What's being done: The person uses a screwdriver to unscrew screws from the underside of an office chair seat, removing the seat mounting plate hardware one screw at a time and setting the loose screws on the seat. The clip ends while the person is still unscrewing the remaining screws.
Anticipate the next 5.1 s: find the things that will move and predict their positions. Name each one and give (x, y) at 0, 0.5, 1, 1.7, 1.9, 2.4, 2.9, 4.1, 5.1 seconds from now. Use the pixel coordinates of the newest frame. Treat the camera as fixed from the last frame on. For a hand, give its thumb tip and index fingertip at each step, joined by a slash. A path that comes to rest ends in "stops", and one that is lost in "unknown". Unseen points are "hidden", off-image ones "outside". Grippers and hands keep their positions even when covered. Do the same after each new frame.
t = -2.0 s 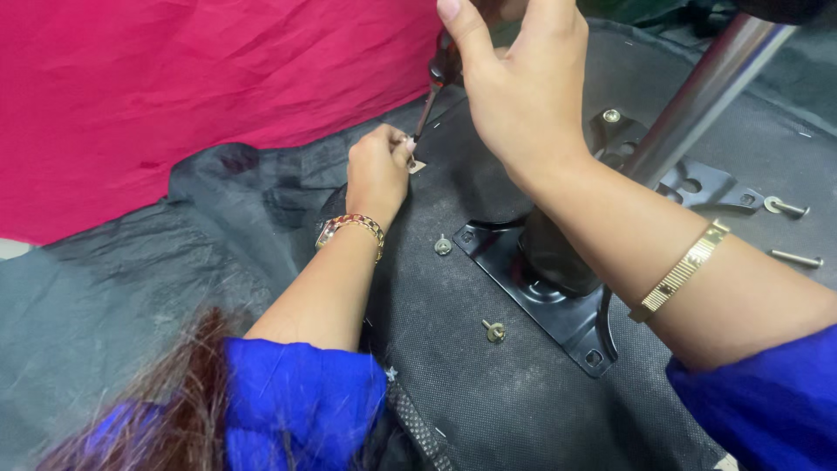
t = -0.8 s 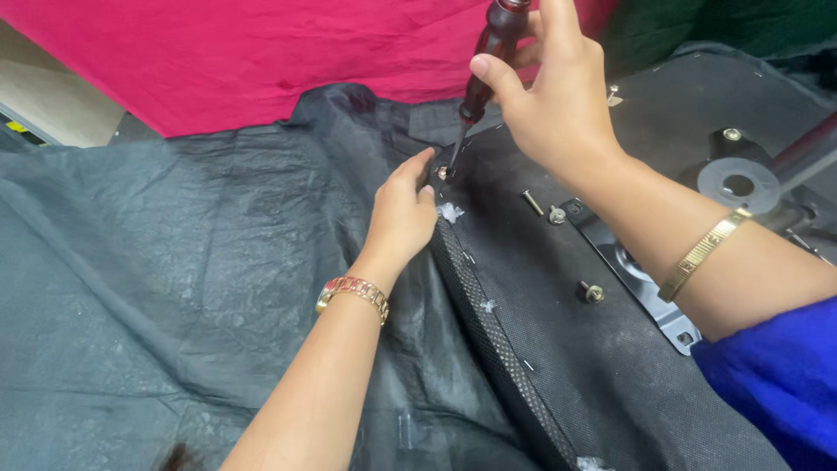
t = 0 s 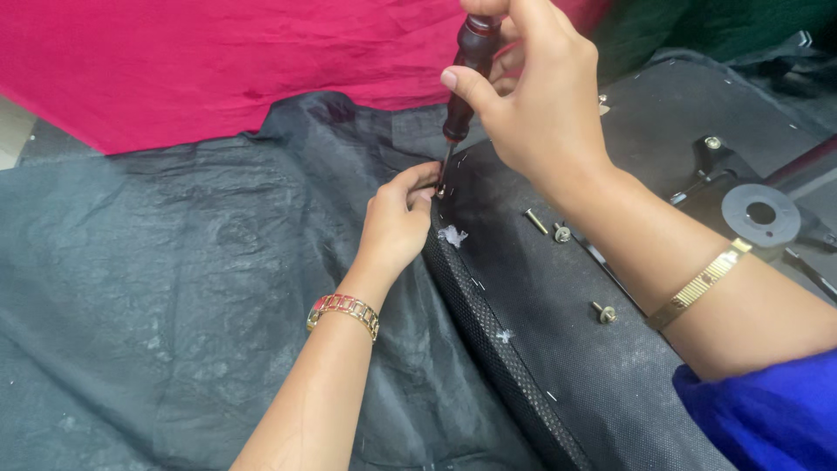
screwdriver with dark red handle: (464, 94) (431, 103) (437, 86) (461, 88) (455, 90) (437, 83) (433, 55) (436, 77) (459, 56)
long silver screw: (439, 192) (429, 194) (429, 194) (453, 196) (458, 198) (441, 200) hidden (439, 198) hidden
left hand: (426, 191)/(437, 159) (437, 103)/(446, 45) (450, 98)/(441, 72) (499, 89)/(448, 18) (500, 97)/(443, 68) (478, 72)/(448, 77) (436, 46)/(458, 49) (471, 47)/(461, 85) (499, 30)/(491, 45)
right hand: (451, 79)/(481, 11) (418, 88)/(415, 25) (431, 91)/(415, 31) (453, 200)/(457, 189) (455, 202)/(463, 190) (443, 206)/(451, 199) (432, 218)/(444, 209) (452, 231)/(446, 216) (444, 223)/(444, 210)

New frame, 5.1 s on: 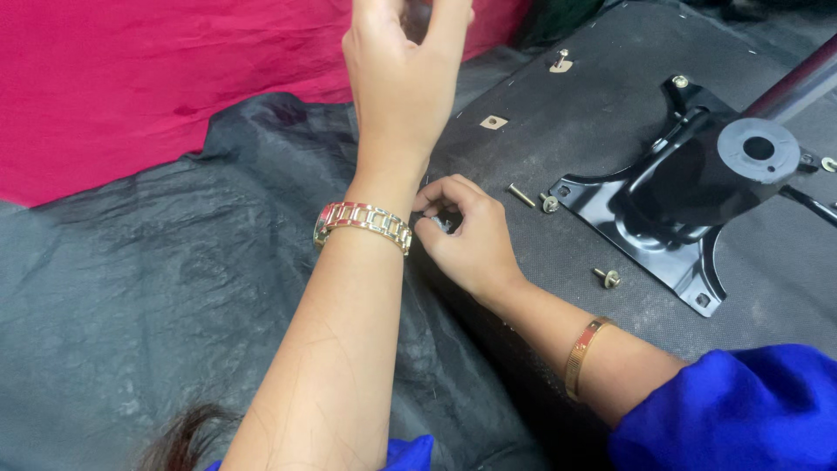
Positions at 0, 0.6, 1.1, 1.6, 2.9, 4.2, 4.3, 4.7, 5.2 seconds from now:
screwdriver with dark red handle: (416, 22) (394, 19) (422, 31) (430, 46) (361, 36) (360, 74) (362, 62) (351, 84) (357, 79)
long silver screw: hidden (416, 184) hidden hidden (378, 199) (377, 197) (377, 195) (374, 208) (365, 205)
left hand: outside/(450, 5) outside/(429, 14) outside/(442, 26) outside (374, 14)/outside (382, 65)/(361, 33) (382, 79)/(363, 52) (390, 88)/(379, 68) (385, 105)/(369, 86)
right hand: (427, 220)/(423, 206) (426, 222)/(421, 210) (433, 220)/(422, 210) (440, 221)/(417, 199) (301, 27)/(345, 16) (355, 15)/outside (315, 33)/(339, 12) (325, 39)/(339, 24) (316, 47)/(340, 29)

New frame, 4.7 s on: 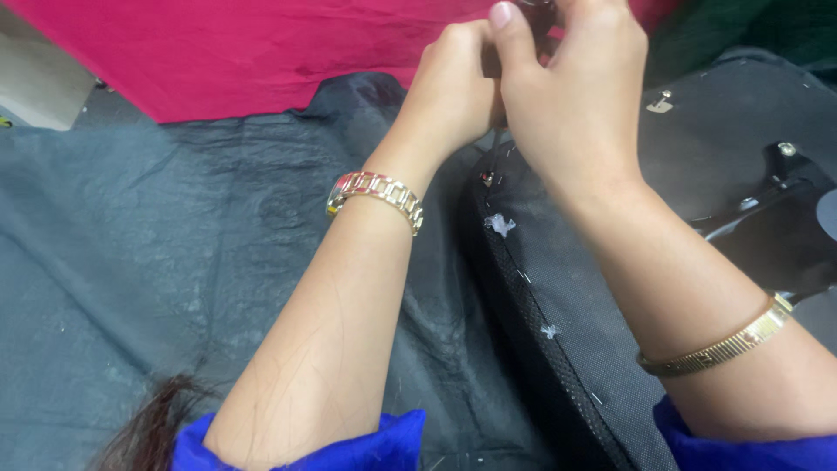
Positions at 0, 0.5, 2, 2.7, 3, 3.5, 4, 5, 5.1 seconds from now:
screwdriver with dark red handle: (507, 59) (512, 56) (513, 66) (529, 42) (518, 61) (533, 63) (525, 66) (517, 64) (516, 63)
long silver screw: (488, 179) (478, 175) (486, 166) (505, 151) (516, 154) (528, 157) (508, 164) stops
left hand: (537, 72)/(531, 51) (523, 88)/(513, 67) (527, 98)/(536, 77) (541, 78)/(543, 17) (531, 93)/(546, 40) (540, 86)/(540, 58) (516, 94)/(523, 66) (511, 89)/(513, 81) (512, 88)/(515, 76)
right hand: (507, 11)/outside (496, 16)/(524, 4) (535, 49)/(533, 5) (513, 34)/outside (526, 58)/outside (553, 21)/outside (542, 28)/outside (528, 35)/outside (526, 34)/outside

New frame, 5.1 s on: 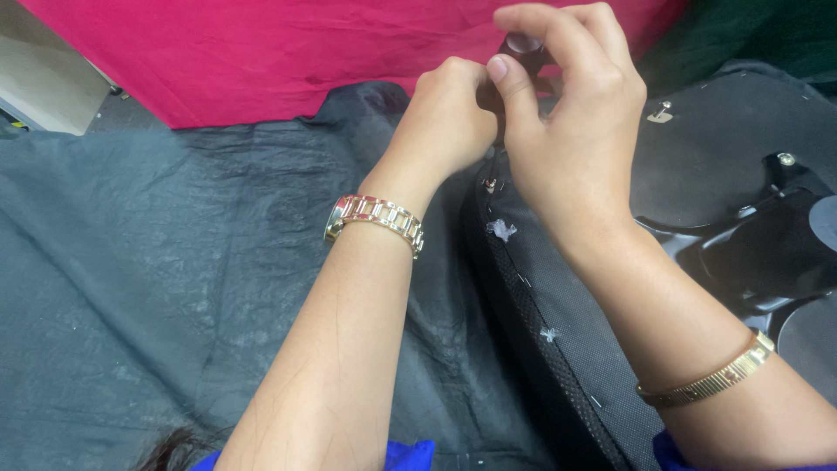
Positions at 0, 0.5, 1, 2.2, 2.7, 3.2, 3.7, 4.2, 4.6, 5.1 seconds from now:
screwdriver with dark red handle: (502, 89) (495, 90) (503, 88) (498, 88) (500, 86) (503, 80) (506, 78) (503, 79) (509, 89) (530, 90)
long silver screw: (490, 184) (483, 184) (481, 185) (478, 184) (478, 185) (478, 185) (480, 189) (482, 185) (493, 186) (521, 180)
left hand: (503, 110)/(506, 99) (520, 95)/(515, 72) (523, 100)/(513, 73) (518, 99)/(507, 86) (530, 99)/(517, 85) (521, 92)/(518, 71) (523, 86)/(519, 62) (535, 85)/(527, 45) (532, 99)/(525, 64) (545, 97)/(530, 72)
right hand: (506, 64)/(502, 20) (491, 60)/(500, 33) (506, 50)/(516, 21) (498, 57)/(509, 14) (493, 53)/(504, 28) (509, 51)/(504, 19) (513, 47)/(514, 28) (514, 57)/(503, 24) (522, 56)/(541, 28) (549, 55)/(569, 28)

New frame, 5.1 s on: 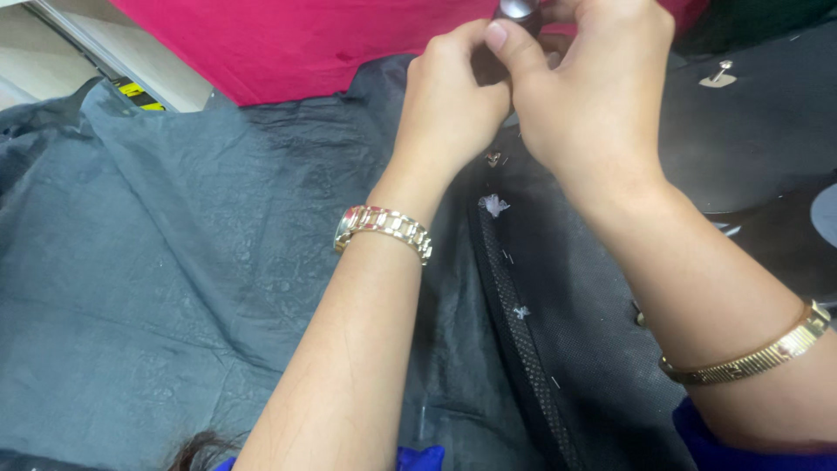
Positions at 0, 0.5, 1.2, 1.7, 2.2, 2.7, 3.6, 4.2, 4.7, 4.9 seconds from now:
screwdriver with dark red handle: (498, 63) (497, 63) (484, 63) (470, 59) (463, 60) (468, 68) (476, 64) (467, 61) (476, 58) (483, 62)
long silver screw: (494, 158) (474, 173) (469, 167) (472, 179) (467, 173) (470, 158) (459, 159) (452, 160) (460, 160) (464, 157)
left hand: (526, 66)/(512, 39) (528, 65)/(509, 22) (501, 59)/(488, 36) (501, 55)/(488, 27) (505, 59)/(487, 33) (503, 73)/(493, 25) (511, 76)/(497, 31) (504, 69)/(501, 28) (509, 70)/(504, 19) (513, 76)/(506, 33)
right hand: (497, 28)/outside (489, 30)/outside (479, 19)/(490, 16) (473, 29)/(472, 24) (467, 33)/(467, 9) (476, 54)/(472, 30) (491, 50)/(495, 32) (480, 44)/(482, 19) (487, 50)/(488, 18) (481, 45)/(485, 18)

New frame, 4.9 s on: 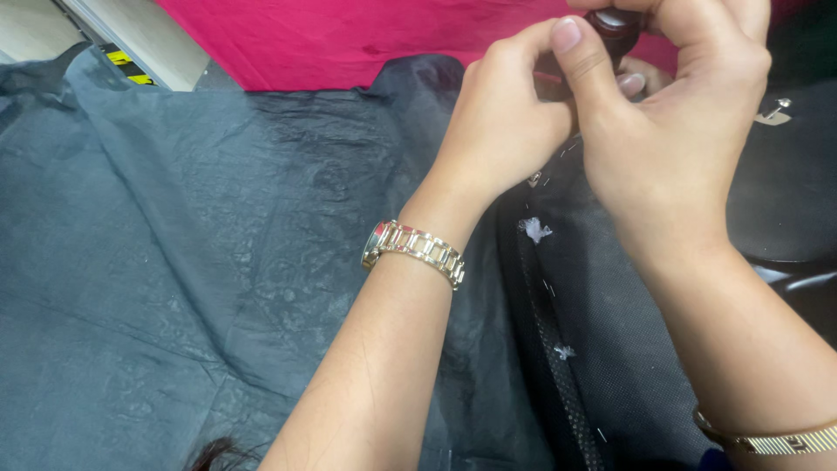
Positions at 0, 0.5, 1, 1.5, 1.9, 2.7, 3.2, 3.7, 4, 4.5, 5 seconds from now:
screwdriver with dark red handle: (573, 76) (571, 73) (581, 72) (615, 53) (607, 55) (590, 66) (603, 54) (588, 62) (594, 53) (598, 63) (604, 61)
long silver screw: (534, 178) (537, 180) (549, 181) (572, 182) (576, 174) (583, 163) (587, 157) (564, 155) (569, 153) (576, 166) (573, 162)
left hand: (597, 94)/(592, 46) (602, 90)/(594, 50) (621, 91)/(611, 45) (628, 82)/(615, 38) (610, 76)/(610, 44) (593, 91)/(593, 66) (630, 64)/(632, 16) (618, 75)/(609, 37) (604, 81)/(612, 41) (595, 87)/(597, 62) (597, 93)/(599, 60)
right hand: (588, 57)/(601, 27) (601, 51)/(616, 23) (616, 50)/(622, 26) (609, 28)/outside (592, 30)/outside (619, 29)/outside (629, 14)/outside (606, 24)/outside (593, 18)/outside (601, 24)/outside (599, 22)/outside

